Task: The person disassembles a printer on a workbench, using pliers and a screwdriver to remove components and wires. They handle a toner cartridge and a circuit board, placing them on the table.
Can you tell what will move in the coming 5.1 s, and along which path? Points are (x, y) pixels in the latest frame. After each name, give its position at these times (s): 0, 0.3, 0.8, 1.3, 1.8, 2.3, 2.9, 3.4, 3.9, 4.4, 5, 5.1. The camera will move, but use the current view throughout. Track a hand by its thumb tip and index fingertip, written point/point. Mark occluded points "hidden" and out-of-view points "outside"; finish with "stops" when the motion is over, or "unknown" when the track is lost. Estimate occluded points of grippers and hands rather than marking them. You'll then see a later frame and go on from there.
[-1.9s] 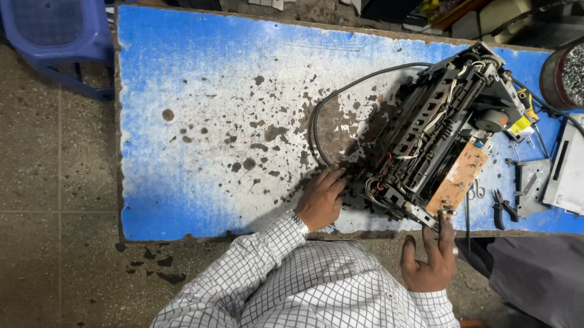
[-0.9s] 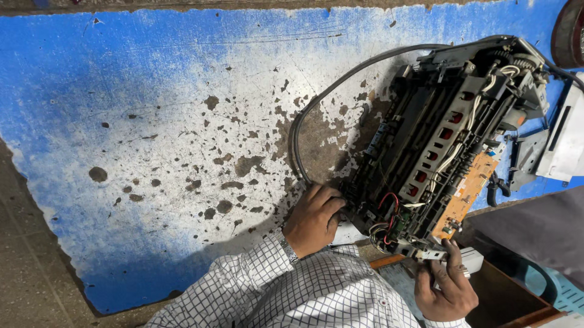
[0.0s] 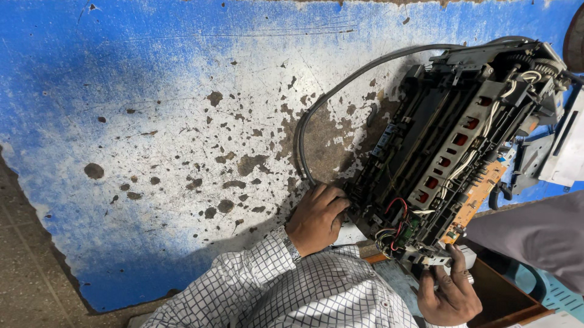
open printer chassis: (454, 153) (458, 156) (476, 163) (540, 221) (540, 231) (543, 224) (559, 222) (561, 208) (521, 182) (579, 189) outside outside
blue-handled screwdriver: (482, 210) (482, 210) (482, 210) (482, 210) (482, 210) (482, 210) (479, 181) (520, 157) (500, 156) stops
left hand: (336, 216)/(343, 204) (336, 218)/(345, 206) (338, 220)/(348, 202) (426, 310)/(442, 307) (427, 300)/(452, 279) (434, 281)/(447, 264) (459, 282)/(456, 268) (464, 267)/(450, 260) (451, 246)/(427, 249) (411, 254)/(388, 257) (410, 252)/(382, 252) (412, 252)/(384, 249)
right hand: (432, 266)/(425, 272) (433, 269)/(428, 273) (433, 275)/(445, 268) (434, 286)/(449, 278) (443, 308)/(468, 293) (464, 296)/(476, 279) (485, 212)/(486, 203) (547, 176)/(564, 162) (564, 145)/(574, 130) (543, 182)/(556, 162) (535, 172)/(538, 157) (537, 162)/(536, 150)

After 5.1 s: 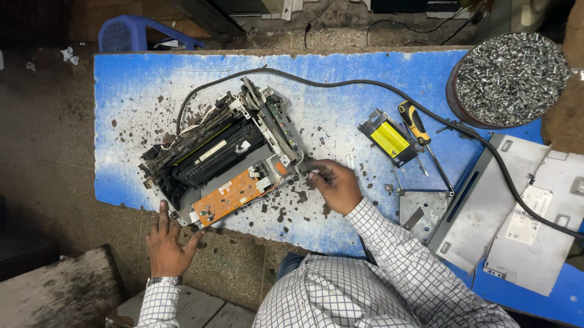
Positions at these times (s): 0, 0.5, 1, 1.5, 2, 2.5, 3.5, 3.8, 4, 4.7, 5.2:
open printer chassis: (224, 155) (224, 159) (214, 160) (192, 163) (177, 163) (171, 167) (183, 163) (124, 179) (139, 176) (163, 176) (144, 182)
left hand: (201, 234)/(183, 223) (201, 236)/(180, 228) (197, 236)/(175, 222) (143, 170)/(149, 166) (149, 154)/(157, 149) (152, 158)/(162, 151) (151, 156)/(175, 148) (125, 191)/(119, 182) (149, 195)/(137, 179) (134, 204)/(132, 192) (201, 177)/(198, 170)
right hand: (311, 178)/(309, 166) (332, 168)/(316, 155) (305, 200)/(303, 190) (232, 216)/(234, 201) (170, 181)/(126, 150) (160, 190)/(129, 149) (182, 178)/(183, 169) (191, 144)/(190, 134) (210, 133)/(203, 120) (222, 132)/(217, 121) (216, 137)/(215, 126)

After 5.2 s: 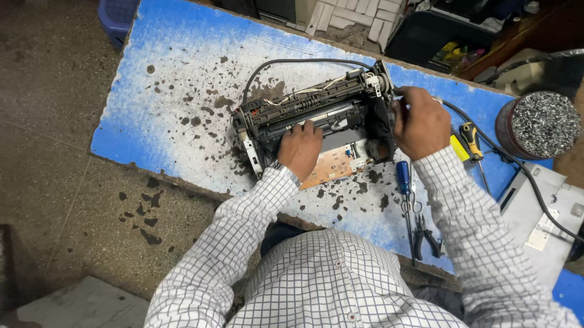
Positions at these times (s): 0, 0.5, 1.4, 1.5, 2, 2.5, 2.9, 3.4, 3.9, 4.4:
open printer chassis: (318, 126) (318, 125) (329, 134) stops
black toner cartridge: (315, 126) (334, 129) (151, 189) (152, 193) (183, 176) (209, 140) (322, 152) (324, 139) (316, 131) (328, 133)
left hand: (311, 146)/(313, 138) (314, 129)/(314, 128) (172, 220)/(170, 220) (181, 225)/(178, 221) (204, 210)/(199, 216) (233, 179)/(218, 179) (268, 169)/(277, 157) (306, 155)/(314, 133) (307, 142)/(314, 130) (313, 140)/(312, 128)
right hand: (397, 106)/(403, 96) (393, 129)/(398, 125) (387, 181)/(391, 174) (385, 184)/(389, 177) (381, 191)/(385, 185) (379, 191)/(383, 186) (377, 192)/(381, 185) (378, 190)/(381, 183) (375, 192)/(379, 184) (373, 195)/(378, 190)

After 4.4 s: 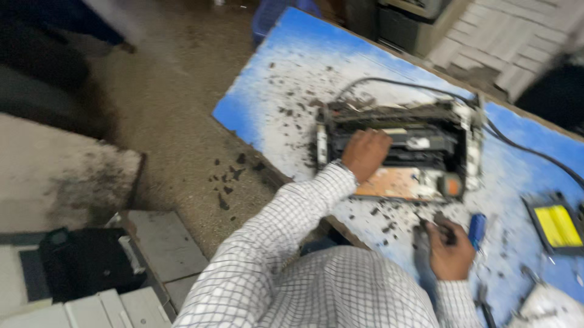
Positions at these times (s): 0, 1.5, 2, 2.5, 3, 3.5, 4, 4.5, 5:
open printer chassis: (400, 148) (354, 151) (352, 152) (371, 150) (360, 146) (359, 142) (362, 142) (361, 140) (358, 132)
black toner cartridge: (400, 149) (368, 145) stops
left hand: (382, 150)/(385, 139) (283, 155)/(279, 146) (280, 128)/(279, 127) (322, 123)/(320, 120) (302, 124)/(311, 128) (290, 122)/(309, 126) (291, 120)/(308, 123) (288, 118)/(305, 121) (331, 124)/(340, 92)
right hand: (432, 226)/(439, 223) (440, 149)/(444, 138) (416, 137)/(421, 126) (277, 199)/(283, 165) (272, 200)/(290, 167) (266, 201)/(294, 177) (269, 198)/(292, 173) (269, 197)/(291, 174) (282, 198)/(294, 176)

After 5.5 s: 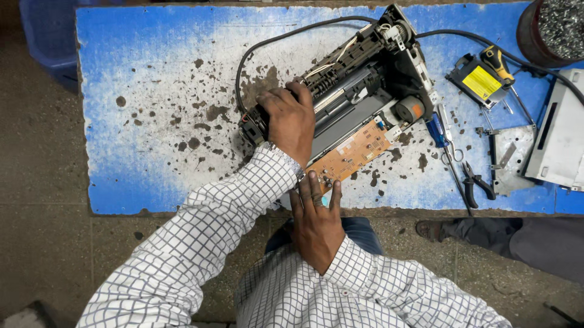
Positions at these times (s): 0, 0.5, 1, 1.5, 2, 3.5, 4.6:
open printer chassis: (342, 102) (338, 109) (336, 112) (338, 115) (345, 120) (357, 112) (348, 118)
black toner cartridge: (342, 100) (342, 100) (342, 100) (342, 100) (342, 100) (342, 100) (338, 112)
left hand: (296, 107)/(286, 83) (294, 111)/(281, 85) (296, 114)/(283, 87) (296, 116)/(284, 89) (287, 135)/(283, 100) (283, 148)/(274, 115) (320, 125)/(317, 120)
right hand: (292, 224)/(294, 190) (298, 220)/(294, 190) (301, 220)/(295, 191) (300, 221)/(296, 192) (312, 219)/(308, 191) (403, 75)/(414, 34) (396, 69)/(405, 41)

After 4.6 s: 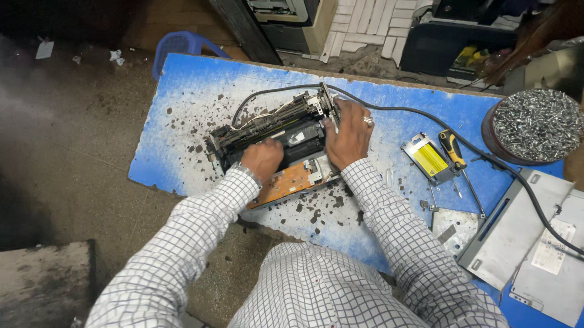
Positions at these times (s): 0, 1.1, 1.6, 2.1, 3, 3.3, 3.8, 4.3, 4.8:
open printer chassis: (278, 150) (255, 147) (254, 148) (262, 147) (267, 145) (264, 143) (269, 145) (255, 141) (248, 144)
black toner cartridge: (287, 146) (186, 164) (175, 163) (153, 159) stops
left hand: (273, 153)/(272, 148) (179, 180)/(182, 173) (164, 175)/(164, 170) (209, 146)/(218, 144) (213, 144)/(233, 144) (210, 144)/(230, 143) (213, 143)/(236, 149) (212, 166)/(218, 167) (224, 185)/(228, 185)
right hand: (327, 121)/(340, 101) (220, 230)/(216, 202) (201, 236)/(214, 201) (211, 228)/(228, 198) stops

